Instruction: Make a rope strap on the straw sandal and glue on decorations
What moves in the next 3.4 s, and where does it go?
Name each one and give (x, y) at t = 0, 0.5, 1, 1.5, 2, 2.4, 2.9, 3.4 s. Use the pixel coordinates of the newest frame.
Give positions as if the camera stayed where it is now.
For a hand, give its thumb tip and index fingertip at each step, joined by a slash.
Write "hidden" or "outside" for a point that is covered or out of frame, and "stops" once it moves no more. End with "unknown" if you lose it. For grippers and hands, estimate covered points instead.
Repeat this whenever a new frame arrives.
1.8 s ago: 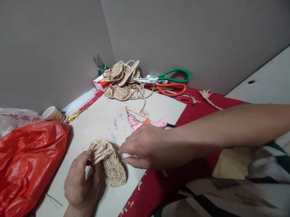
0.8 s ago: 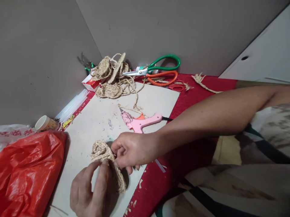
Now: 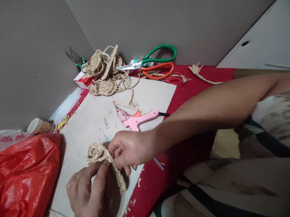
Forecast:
woven straw sandal with rope straps: (108, 163) (110, 166) (105, 166) (110, 177) (114, 177) (119, 181) (110, 173) (92, 181)
left hand: (103, 171)/(106, 165) (107, 173)/(106, 165) (89, 170)/(91, 168) (93, 172)/(88, 176) (96, 176)/(87, 160) (98, 180)/(91, 166) (93, 172)/(85, 164) (71, 189)/(70, 175)
right hand: (115, 168)/(119, 167) (108, 165)/(119, 167) (107, 157)/(117, 161) (110, 162)/(118, 166) (110, 163)/(120, 166) (112, 165)/(122, 169) (108, 162)/(119, 164) (108, 177)/(120, 176)

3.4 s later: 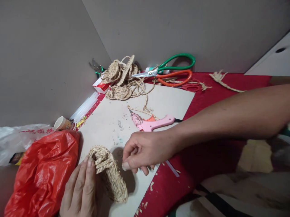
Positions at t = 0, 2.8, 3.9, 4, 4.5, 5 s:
woven straw sandal with rope straps: (109, 173) (112, 153) (124, 161) (120, 158) (114, 153) (122, 153)
left hand: (92, 176)/(93, 164) (109, 156)/(107, 147) (123, 157)/(116, 144) (118, 155)/(112, 142) (110, 153)/(108, 143) (116, 164)/(107, 154)
right hand: (124, 171)/(134, 173) (116, 139)/(122, 145) (124, 154)/(113, 145) (122, 152)/(112, 142) (118, 147)/(119, 145) (124, 145)/(126, 146)

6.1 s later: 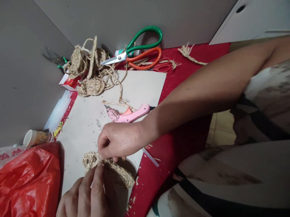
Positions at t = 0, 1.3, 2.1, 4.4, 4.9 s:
woven straw sandal with rope straps: (110, 167) (97, 177) (97, 178) (112, 190) (108, 189)
right hand: (102, 155)/(106, 165) (94, 166)/(95, 165) (105, 162)/(100, 167) (114, 179)/(111, 180) (110, 186)/(111, 179)

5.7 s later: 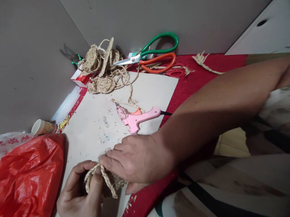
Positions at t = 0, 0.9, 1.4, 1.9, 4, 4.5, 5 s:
woven straw sandal with rope straps: (107, 179) (104, 156) (114, 172) (117, 174) (119, 177) (120, 180) (121, 183)
left hand: (100, 167)/(92, 167) (94, 162)/(86, 144) (99, 167)/(100, 144) (102, 172)/(90, 162) (104, 179)/(108, 170) (107, 172)/(109, 166) (106, 176)/(109, 169)
right hand: (123, 192)/(105, 161) (106, 157)/(99, 138) (119, 164)/(101, 153) (117, 161)/(110, 155) unknown

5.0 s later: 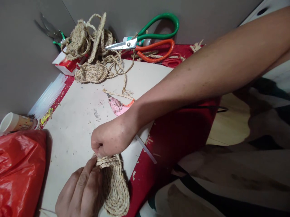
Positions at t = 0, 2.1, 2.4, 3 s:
woven straw sandal with rope straps: (113, 182) (107, 179) (105, 182) (104, 183)
left hand: (96, 175)/(100, 168) (92, 171)/(95, 165) (89, 173)/(97, 171) (90, 174)/(98, 172)
right hand: (100, 145)/(105, 155) (71, 146)/(69, 152) (32, 127)/(37, 121) (23, 132)/(22, 126)

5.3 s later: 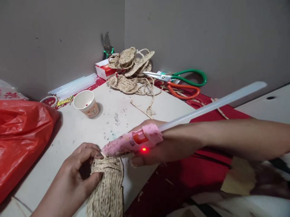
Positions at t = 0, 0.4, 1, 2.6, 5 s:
woven straw sandal with rope straps: (107, 186) (104, 196) (107, 182) (108, 184) (111, 187)
pink hot glue gun: (135, 140) (137, 143) (140, 147) (141, 149) hidden
left hand: (96, 164)/(100, 163) (95, 176)/(105, 171) (98, 166)/(102, 153) (100, 167)/(100, 164) (105, 173)/(100, 176)

